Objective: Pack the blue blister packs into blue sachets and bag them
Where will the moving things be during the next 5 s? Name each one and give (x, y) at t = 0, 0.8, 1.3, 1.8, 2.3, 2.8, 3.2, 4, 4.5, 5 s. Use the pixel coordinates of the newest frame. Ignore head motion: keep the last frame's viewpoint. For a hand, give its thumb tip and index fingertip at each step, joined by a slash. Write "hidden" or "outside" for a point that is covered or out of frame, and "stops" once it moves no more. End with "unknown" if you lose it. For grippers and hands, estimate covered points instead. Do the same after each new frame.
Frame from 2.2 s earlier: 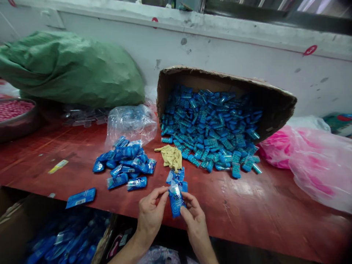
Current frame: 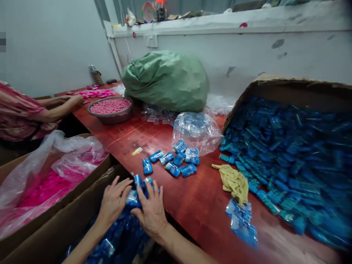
clear plastic bag of sachets: (196, 134) (196, 134) (196, 134) (196, 134) (197, 129) (199, 125) (195, 128) stops
yellow cloth: (234, 182) (234, 182) (234, 182) (234, 182) (234, 182) (234, 182) (234, 182) (232, 174) (225, 170) (225, 170)
small pile of filled blue sachets: (169, 164) (169, 168) (135, 183) hidden hidden hidden hidden hidden hidden hidden
left hand: (131, 187)/(133, 180) (174, 155)/(175, 153) (132, 180)/(135, 175) (157, 160)/(155, 148) (188, 150)/(186, 142) (198, 145)/(195, 137) unknown
right hand: (133, 211)/(138, 187) (173, 167)/(178, 158) (133, 193)/(141, 175) (179, 166)/(176, 159) (194, 154)/(193, 145) (208, 149)/(203, 142) (251, 171)/(247, 161) (277, 220)/(274, 203) (251, 245)/(248, 218) (258, 200)/(262, 187)

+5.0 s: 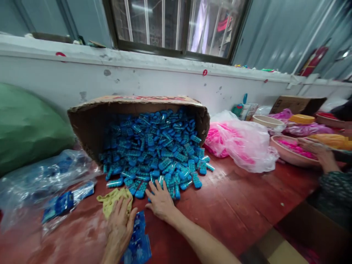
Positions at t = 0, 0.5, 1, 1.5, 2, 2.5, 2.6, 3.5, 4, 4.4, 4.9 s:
blue printed sachet: (137, 251) (137, 251) (137, 251) (137, 251) (137, 251) (137, 251) (137, 251) outside (127, 263) outside outside
blue blister pack: hidden hidden hidden (179, 226) (179, 226) (179, 226) (179, 226) (179, 226) (179, 226) (177, 229) (168, 216)
bunch of blue blister packs: (179, 181) (183, 182) (192, 186) (189, 198) stops
right hand: (144, 207)/(145, 190) (205, 157)/(204, 153) (203, 163)/(202, 160) (202, 173)/(201, 168) (119, 213)/(120, 207) (143, 249)/(140, 242) (147, 252)/(143, 249) (130, 262)/outside (135, 252)/outside (176, 235)/(171, 222) (167, 222)/(164, 206)

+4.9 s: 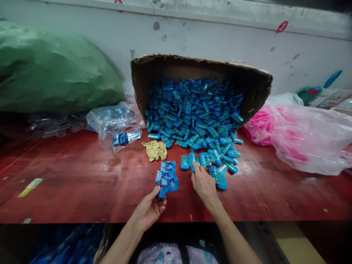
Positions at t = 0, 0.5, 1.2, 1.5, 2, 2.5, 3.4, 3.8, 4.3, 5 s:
blue printed sachet: (162, 189) (161, 186) (158, 190) (157, 186) (163, 188) (163, 186) (167, 191) (166, 192) (100, 176) (100, 176)
blue blister pack: (196, 170) (187, 180) (174, 191) (168, 193) (168, 197) (169, 191) (170, 198) (169, 196) (101, 177) (101, 177)
blue printed sachet: (172, 185) (172, 185) hidden hidden hidden hidden hidden hidden (170, 185) (164, 179)
left hand: (161, 188)/(161, 191) (158, 187)/(161, 192) (160, 186)/(162, 190) (162, 185)/(164, 186) (165, 194)/(171, 190) (170, 194)/(173, 190) (169, 196)/(176, 192) (167, 192)/(173, 193) (128, 187)/(120, 178) (168, 183)/(168, 185)
right hand: (195, 174)/(193, 162) (193, 178)/(193, 169) (175, 196)/(179, 185) (170, 203)/(171, 193) (172, 205)/(172, 177) (172, 199)/(168, 185) (170, 213)/(169, 183) (169, 205)/(168, 184) (174, 185)/(174, 181) (173, 185)/(170, 186)

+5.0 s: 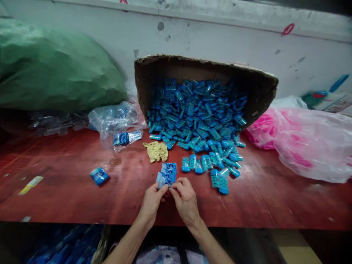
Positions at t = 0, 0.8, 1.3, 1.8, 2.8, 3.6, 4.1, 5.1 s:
blue printed sachet: (165, 182) (165, 184) (167, 187) (173, 182) (167, 183) (165, 184) (166, 188) (168, 192)
blue blister pack: (186, 164) (186, 164) (186, 164) (186, 164) (185, 161) (180, 189) (179, 194) (174, 199)
left hand: (169, 186)/(169, 187) (170, 182)/(168, 185) (171, 183)/(169, 188) (175, 179)/(175, 182) (164, 183)/(165, 191) (161, 183)/(163, 190) (162, 183)/(163, 189) (168, 191)/(172, 185)
right hand: (174, 188)/(171, 188) (171, 182)/(170, 187) (172, 184)/(172, 189) (179, 179)/(177, 184) (184, 166)/(185, 163) (179, 192)/(177, 181) (178, 197)/(175, 187) (174, 217)/(170, 179)

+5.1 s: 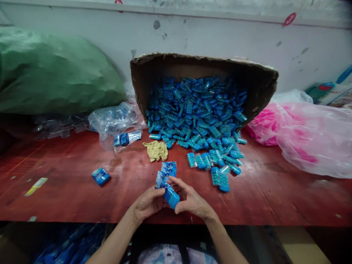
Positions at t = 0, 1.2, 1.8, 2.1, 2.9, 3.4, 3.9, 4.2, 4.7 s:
blue printed sachet: (167, 191) (166, 192) (148, 184) (115, 176) stops
blue blister pack: (172, 197) (169, 201) (149, 186) (116, 177) stops
left hand: (167, 190)/(171, 184) (168, 197)/(175, 195) (146, 182)/(154, 181) (138, 183)/(144, 180) (160, 150)/(160, 145) (153, 166)/(151, 160) (166, 181)/(166, 183) (168, 179)/(167, 181) (172, 176)/(172, 180)
right hand: (172, 215)/(169, 178) (166, 221)/(168, 181) (170, 199)/(170, 178) (170, 181)/(170, 176) (164, 153)/(162, 152) (170, 178)/(169, 179) (168, 180)/(168, 178) (168, 179)/(168, 184) (174, 175)/(175, 183)

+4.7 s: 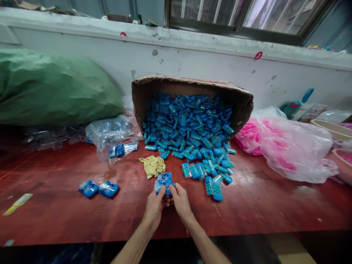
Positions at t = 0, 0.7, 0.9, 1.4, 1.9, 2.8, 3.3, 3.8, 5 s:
blue printed sachet: (163, 188) (160, 190) (161, 191) (163, 195) (163, 192) (163, 191) (163, 193) (162, 194) (157, 195)
blue blister pack: (186, 170) (181, 179) (181, 179) (183, 179) (183, 179) (183, 179) (179, 178) (187, 182) (175, 196)
left hand: (168, 186)/(168, 191) (157, 192)/(158, 197) (158, 193)/(160, 198) (163, 197)/(163, 198) (161, 193)/(160, 199) (162, 191)/(162, 197) (158, 192)/(160, 199) (158, 194)/(158, 200) (154, 193)/(153, 197)
right hand: (170, 185)/(170, 194) (182, 185)/(181, 179) (181, 186)/(181, 179) (166, 195)/(165, 185) (166, 195)/(169, 181) (168, 190)/(171, 176) (179, 183)/(181, 172) (184, 178)/(181, 173) (179, 193)/(181, 190)

